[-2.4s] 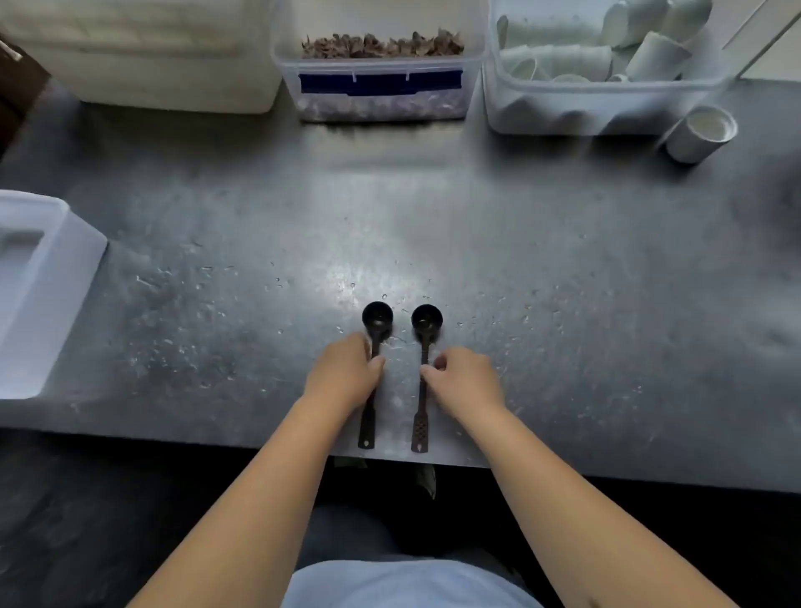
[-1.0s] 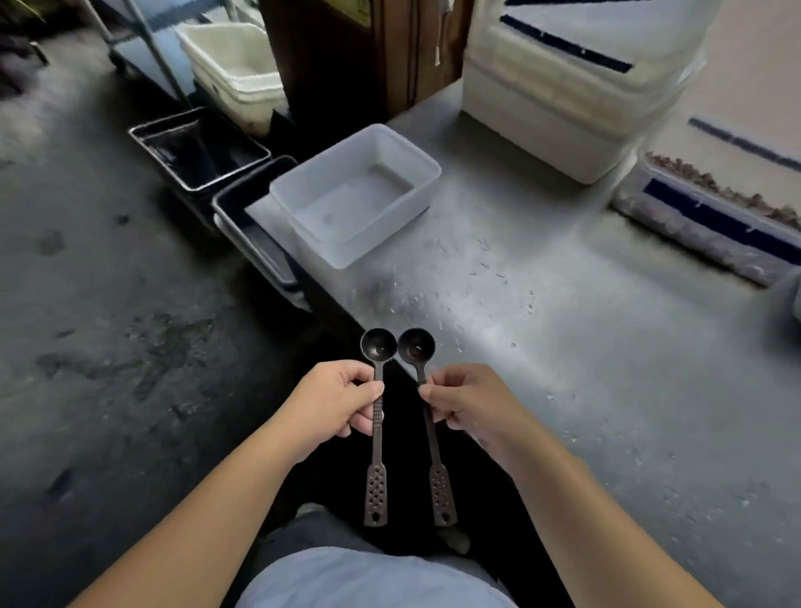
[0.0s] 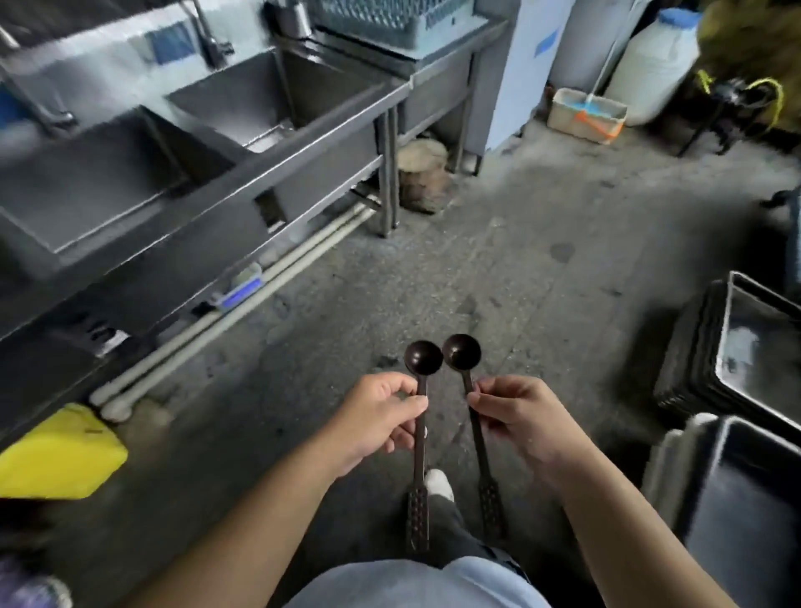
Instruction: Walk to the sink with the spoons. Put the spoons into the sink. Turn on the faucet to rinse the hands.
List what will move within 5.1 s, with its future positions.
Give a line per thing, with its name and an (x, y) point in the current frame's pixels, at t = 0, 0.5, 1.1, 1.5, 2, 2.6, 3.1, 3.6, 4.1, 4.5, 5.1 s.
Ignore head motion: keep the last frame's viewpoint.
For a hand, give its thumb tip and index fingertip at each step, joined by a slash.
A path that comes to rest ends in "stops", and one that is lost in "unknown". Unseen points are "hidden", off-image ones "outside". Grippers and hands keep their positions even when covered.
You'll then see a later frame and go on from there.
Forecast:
dark brown long-handled spoon: (421, 439) (289, 303) (139, 206) (97, 168) (108, 205) (149, 259) (151, 260) (142, 249) stops
dark brown long-handled spoon: (478, 435) (316, 263) (151, 173) (112, 139) (132, 188) (166, 232) (168, 235) (153, 218) stops
left hand: (424, 402)/(423, 407) (275, 279)/(274, 279) (130, 195)/(131, 192) (95, 167)/(95, 163) (104, 206)/(104, 205) (145, 263)/(144, 260) (146, 262)/(147, 263) (60, 166)/(54, 175) (36, 103)/(24, 105) (43, 106)/(31, 105) (43, 108)/(32, 107)
right hand: (464, 399)/(465, 406) (303, 264)/(301, 268) (154, 187)/(148, 185) (118, 157)/(111, 154) (138, 195)/(136, 196) (177, 237)/(172, 234) (176, 239)/(177, 239) (89, 135)/(98, 142) (60, 116)/(62, 120) (62, 116)/(64, 121) (57, 113)/(59, 116)

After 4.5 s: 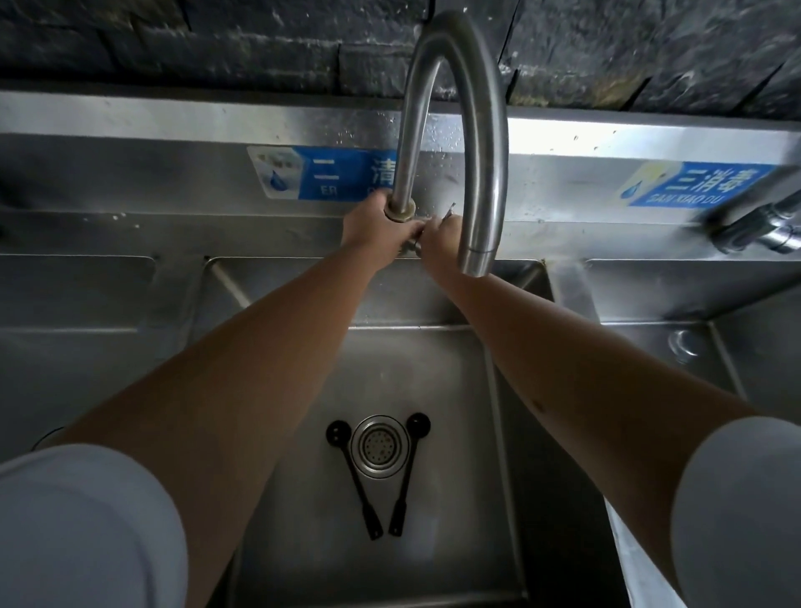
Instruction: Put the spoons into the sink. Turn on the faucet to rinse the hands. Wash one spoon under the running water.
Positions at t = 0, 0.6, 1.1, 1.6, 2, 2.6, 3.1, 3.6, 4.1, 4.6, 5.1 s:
dark brown long-handled spoon: (407, 474) (407, 474) (407, 474) (407, 474) (407, 474) (411, 488) (420, 512) (456, 521) (473, 503) (495, 498) (481, 441)
left hand: (421, 221)/(407, 207) (418, 223)/(406, 205) (417, 223)/(400, 201) (411, 268)/(388, 247) (419, 432)/(417, 438) (411, 475)/(415, 481) (421, 444)/(430, 440) (446, 427)/(449, 433) (441, 411)/(450, 404) (466, 392)/(482, 395) (465, 387)/(480, 380)
right hand: (431, 224)/(427, 231) (431, 230)/(428, 236) (433, 227)/(431, 231) (413, 269)/(421, 284) (419, 436)/(412, 436) (410, 479)/(406, 490) (414, 491)/(399, 490) (446, 502)/(431, 504) (465, 488)/(446, 494) (482, 473)/(462, 484) (469, 416)/(446, 415)

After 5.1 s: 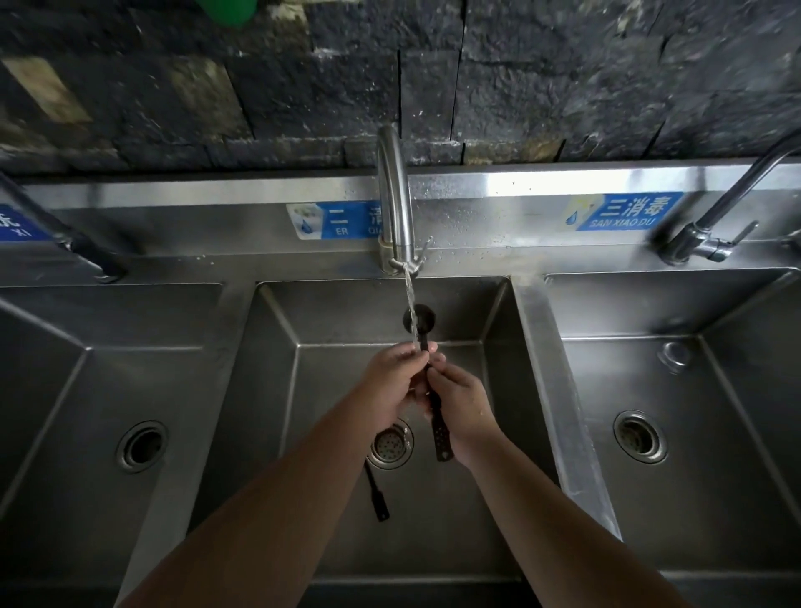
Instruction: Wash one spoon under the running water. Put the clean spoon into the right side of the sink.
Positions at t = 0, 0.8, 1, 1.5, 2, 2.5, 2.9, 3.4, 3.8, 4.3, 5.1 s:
dark brown long-handled spoon: (431, 382) (402, 321) (415, 386) (429, 446) (408, 310) (408, 374) (421, 483) (494, 477) (656, 454) (657, 506) (636, 487)
left hand: (428, 356)/(439, 351) (402, 300)/(411, 291) (420, 361)/(423, 363) (419, 408)/(428, 400) (408, 306)/(420, 305) (409, 363)/(419, 363) (426, 460)/(430, 463) (486, 470)/(495, 466) (640, 448)/(653, 447) (653, 502)/(650, 501) (667, 445)/(630, 425)
right hand: (430, 375)/(413, 374) (395, 328)/(393, 332) (411, 388)/(400, 395) (423, 443)/(411, 448) (404, 314)/(394, 316) (410, 375)/(391, 371) (416, 483)/(410, 482) (490, 474)/(476, 475) (641, 453)/(635, 447) (657, 505)/(652, 502) (663, 454)/(669, 455)

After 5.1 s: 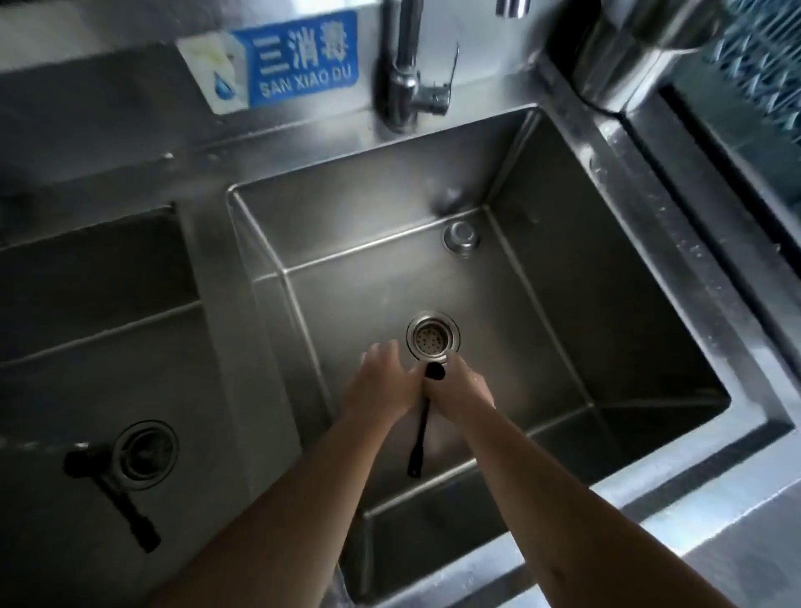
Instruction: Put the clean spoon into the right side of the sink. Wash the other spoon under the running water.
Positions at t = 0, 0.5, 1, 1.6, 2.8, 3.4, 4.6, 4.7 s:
dark brown long-handled spoon: (114, 495) (114, 495) (114, 495) (112, 505) (88, 522) (32, 500) outside outside
left hand: (421, 361)/(393, 346) (134, 415)/(121, 373) (44, 480)/(53, 480) (105, 485)/(108, 481) (68, 456)/(80, 453) (16, 445)/(46, 446) outside outside
right hand: (419, 372)/(437, 364) (129, 433)/(154, 347) (61, 476)/(72, 425) (110, 499)/(114, 503) (49, 512)/(23, 536) (9, 484)/outside outside outside

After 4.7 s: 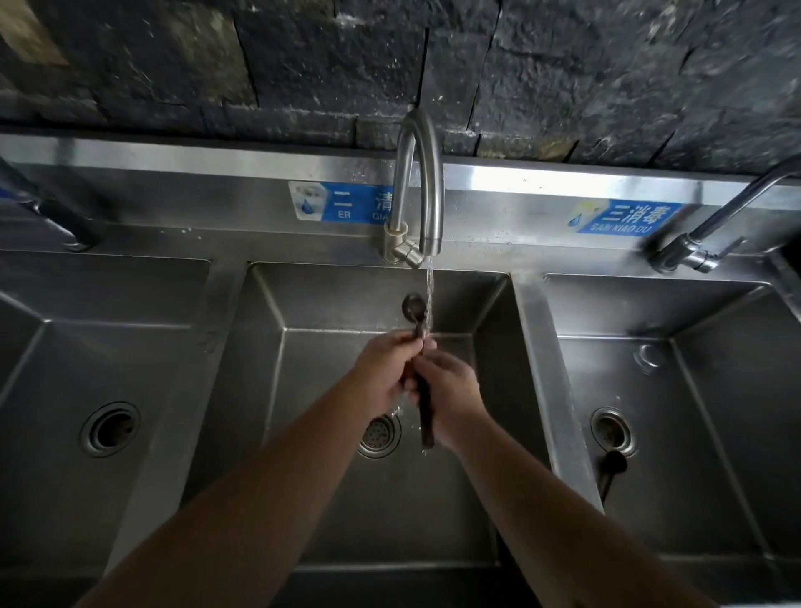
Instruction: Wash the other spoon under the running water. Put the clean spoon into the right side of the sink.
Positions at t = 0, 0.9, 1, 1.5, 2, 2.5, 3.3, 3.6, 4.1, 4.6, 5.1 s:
dark brown long-handled spoon: (422, 371) (429, 343) (427, 322) (415, 289) (445, 475) (579, 477) (605, 461) (578, 461) (579, 465) (588, 448) (588, 448)
left hand: (424, 343)/(434, 344) (430, 330)/(438, 332) (427, 306)/(439, 303) (411, 274)/(425, 273) (443, 451)/(442, 447) (571, 449)/(575, 446) (596, 456)/(601, 448) (574, 454)/(569, 446) (577, 454)/(565, 449) (638, 412)/(613, 378) (480, 374)/(455, 345)
right hand: (414, 362)/(404, 366) (424, 340)/(410, 342) (423, 314)/(408, 317) (410, 281)/(396, 287) (440, 457)/(422, 473) (566, 465)/(562, 475) (603, 464)/(613, 473) (583, 457)/(577, 464) (581, 464)/(580, 476) (626, 429)/(627, 399) (486, 388)/(493, 341)

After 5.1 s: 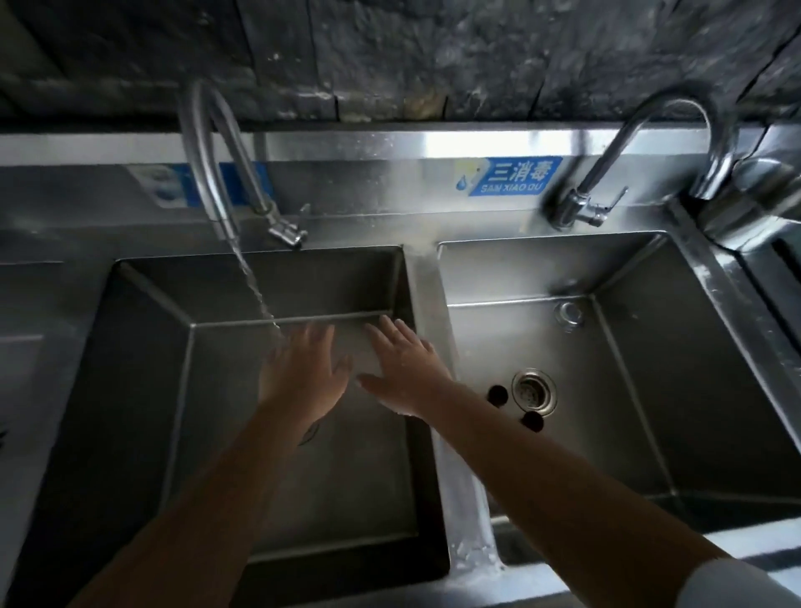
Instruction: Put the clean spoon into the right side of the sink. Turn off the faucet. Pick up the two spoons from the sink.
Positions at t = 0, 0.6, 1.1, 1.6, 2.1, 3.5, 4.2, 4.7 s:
left hand: (348, 356)/(328, 328) (260, 305)/(245, 280) (267, 252)/(274, 199) (287, 250)/(274, 194) (279, 253)/(273, 193) (288, 455)/(276, 391) (552, 436)/(531, 396) (521, 427)/(503, 418)
right hand: (355, 370)/(367, 320) (265, 317)/(279, 286) unknown

